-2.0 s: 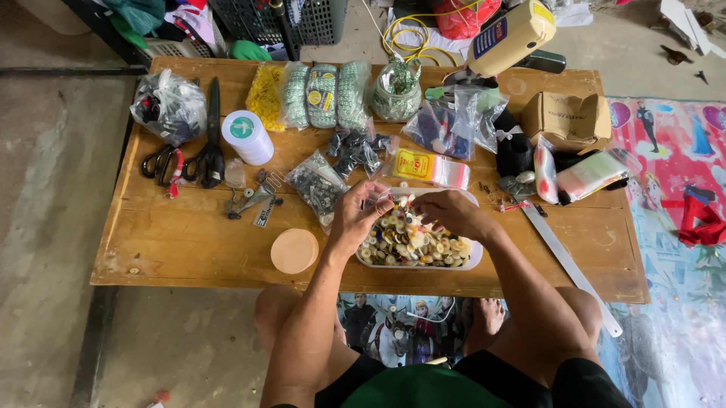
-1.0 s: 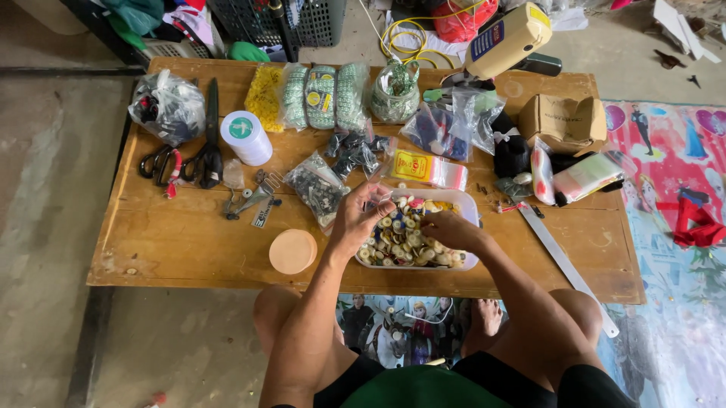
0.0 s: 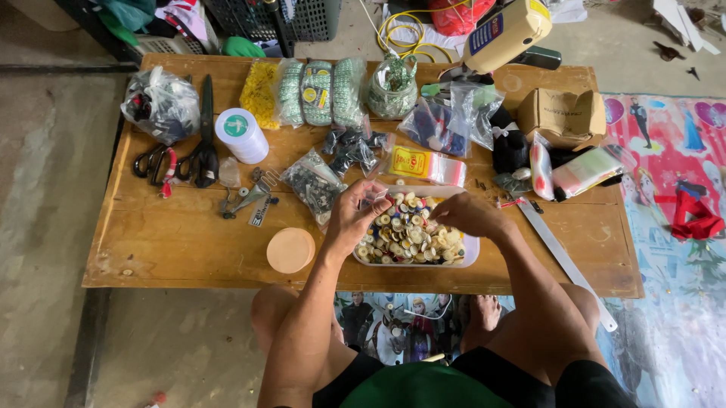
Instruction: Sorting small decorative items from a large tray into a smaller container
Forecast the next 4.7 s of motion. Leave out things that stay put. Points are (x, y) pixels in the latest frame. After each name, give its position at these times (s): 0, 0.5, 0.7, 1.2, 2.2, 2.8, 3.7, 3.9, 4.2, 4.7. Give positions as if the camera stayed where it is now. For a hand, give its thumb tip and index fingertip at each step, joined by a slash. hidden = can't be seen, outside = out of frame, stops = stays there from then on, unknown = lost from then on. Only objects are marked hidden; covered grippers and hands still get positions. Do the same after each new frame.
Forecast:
small clear zip bag of dark buttons: (371, 201) (372, 200) (373, 199) (378, 204) (406, 217) (409, 225) (365, 158) (362, 147) (375, 143) (375, 143)
left hand: (389, 203)/(384, 192) (389, 204)/(383, 193) (391, 204)/(386, 193) (401, 212)/(392, 199) (415, 212)/(411, 208) (409, 216)/(409, 217) (336, 176)/(337, 177) (342, 175)/(345, 175) (343, 176)/(347, 176) (355, 184)/(360, 185)
right hand: (436, 221)/(429, 219) (440, 224)/(425, 218) (448, 228)/(435, 225) (432, 234)/(426, 229) (417, 213)/(417, 206) (412, 220)/(409, 216) (371, 161)/(375, 155) (377, 138)/(375, 131) (400, 217)/(393, 209) (434, 225)/(426, 220)

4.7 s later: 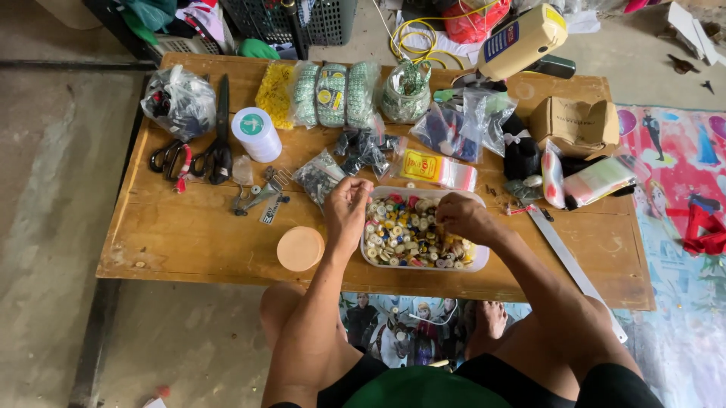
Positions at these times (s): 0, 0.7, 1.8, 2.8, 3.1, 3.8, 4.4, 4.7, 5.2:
left hand: (367, 184)/(372, 185) (375, 191)/(380, 195) (376, 193)/(380, 196) (375, 192)/(378, 194) (375, 193)/(378, 195) (366, 185)/(370, 188) (346, 175)/(354, 177) (339, 174)/(345, 177) (349, 178)/(355, 180)
right hand: (443, 229)/(435, 223) (408, 234)/(400, 217) (430, 224)/(428, 220) (480, 173)/(478, 170) (459, 175)/(454, 158) (442, 180)/(448, 162) (424, 166)/(425, 163) (388, 183)/(386, 181) (433, 190)/(437, 166)

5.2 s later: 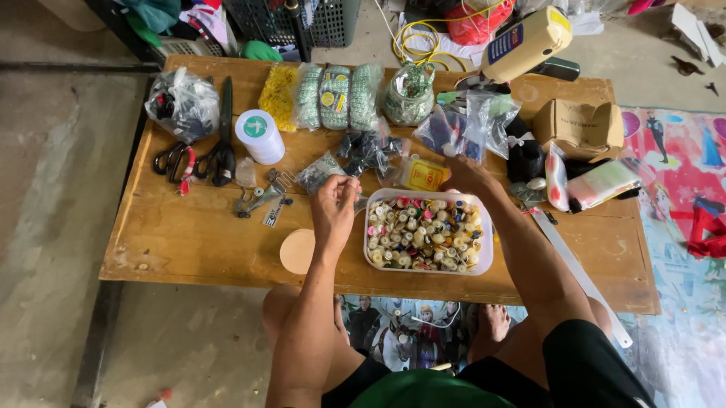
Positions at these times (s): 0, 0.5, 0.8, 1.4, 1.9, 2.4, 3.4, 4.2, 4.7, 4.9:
small clear zip bag for pale buttons: hidden hidden hidden (508, 187) (422, 214) (417, 217) (416, 224) (417, 222) (415, 224) (410, 225)
left hand: (352, 182)/(358, 183) (358, 183)/(363, 185) (361, 184)/(366, 186) (363, 185)/(368, 188) (425, 230)/(425, 229) (422, 219)/(419, 195) (444, 243)/(430, 206) (429, 233)/(419, 207) (428, 243)/(428, 217) (426, 240)/(427, 219)
right hand: (436, 193)/(440, 169) (477, 157)/(475, 149) (506, 175)/(498, 172) (506, 169)/(505, 166) (422, 225)/(421, 199) (429, 226)/(430, 218) (425, 228)/(423, 225) (423, 234)/(423, 228) (421, 233)/(418, 231) (415, 229)/(409, 220)

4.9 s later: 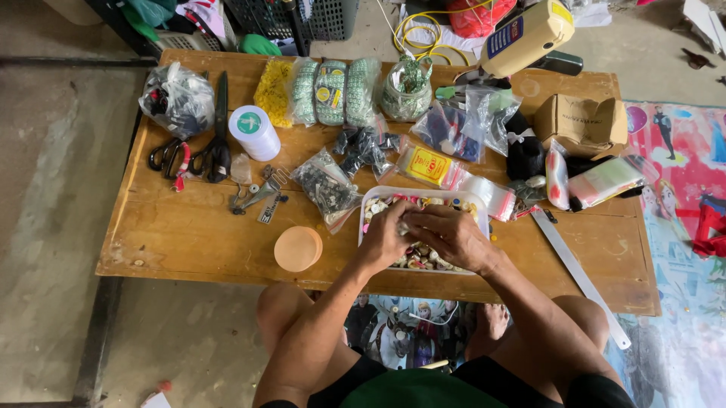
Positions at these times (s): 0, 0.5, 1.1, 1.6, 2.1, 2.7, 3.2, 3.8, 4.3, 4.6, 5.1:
small clear zip bag for pale buttons: (404, 226) (401, 223) (380, 221) (399, 223) (410, 226) (410, 224) (390, 211) (390, 212) (403, 222) (407, 224) (410, 227)
left hand: (420, 240)/(422, 219) (415, 236)/(419, 214) (396, 235)/(391, 208) (418, 236)/(414, 210) (425, 238)/(421, 212) (424, 236)/(420, 209) (406, 220)/(393, 190) (411, 227)/(398, 194) (419, 239)/(413, 212) (425, 239)/(419, 210) (425, 237)/(417, 213)
right hand: (408, 230)/(401, 220) (410, 225)/(407, 221) (410, 242)/(403, 230) (423, 222)/(419, 212) (419, 229)/(417, 219) (418, 220)/(413, 212) (456, 227)/(449, 221) (436, 238)/(434, 236) (437, 226)/(435, 220) (441, 226)/(438, 217) (423, 221)/(423, 214)

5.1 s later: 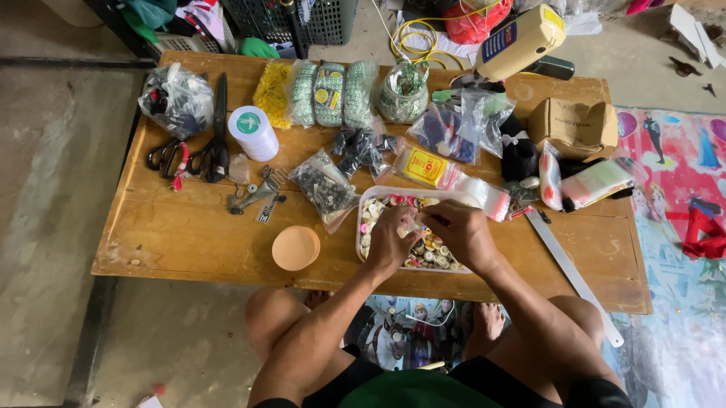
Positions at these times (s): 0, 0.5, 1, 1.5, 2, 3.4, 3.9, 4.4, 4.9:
small clear zip bag for pale buttons: (408, 226) (409, 226) (372, 202) (375, 207) (376, 208) (407, 224) (407, 224) (402, 212) (368, 205)
left hand: (423, 235)/(416, 212) (422, 238)/(417, 211) (396, 210)/(381, 193) (394, 215)/(381, 192) (396, 218)/(383, 195) (417, 233)/(410, 213) (416, 230)/(412, 211) (413, 228)/(413, 198) (389, 207)/(376, 189)
right hand: (422, 219)/(422, 212) (419, 212)/(417, 211) (401, 240)/(402, 243) (399, 252)/(397, 252) (394, 257)/(388, 254) (411, 222)/(406, 211) (410, 228)/(414, 212) (402, 222)/(402, 218) (390, 241)/(388, 235)

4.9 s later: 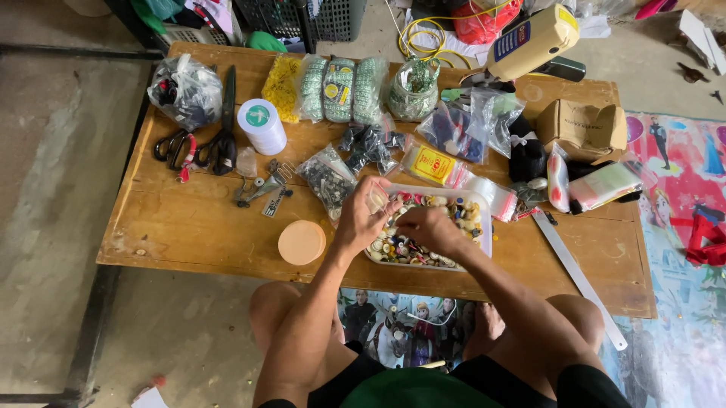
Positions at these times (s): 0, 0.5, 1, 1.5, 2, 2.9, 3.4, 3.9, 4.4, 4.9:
small clear zip bag for pale buttons: (378, 199) (380, 204) (380, 206) (386, 206) (409, 209) (374, 197) (310, 198) (258, 201) (314, 202) (403, 210)
left hand: (399, 202)/(387, 184) (405, 212)/(390, 189) (404, 211)/(390, 190) (409, 211)/(394, 203) (428, 217)/(417, 208) (404, 203)/(391, 198) (342, 195)/(326, 187) (284, 193)/(271, 190) (340, 200)/(327, 194) (417, 218)/(409, 203)
right hand: (398, 236)/(396, 230) (397, 238)/(404, 243) (391, 233)/(398, 231) (425, 202)/(425, 196) (414, 207)/(412, 196) (414, 207)/(411, 201) (324, 188)/(333, 192) (305, 188)/(309, 186) (350, 178)/(350, 173) (404, 209)/(405, 203)

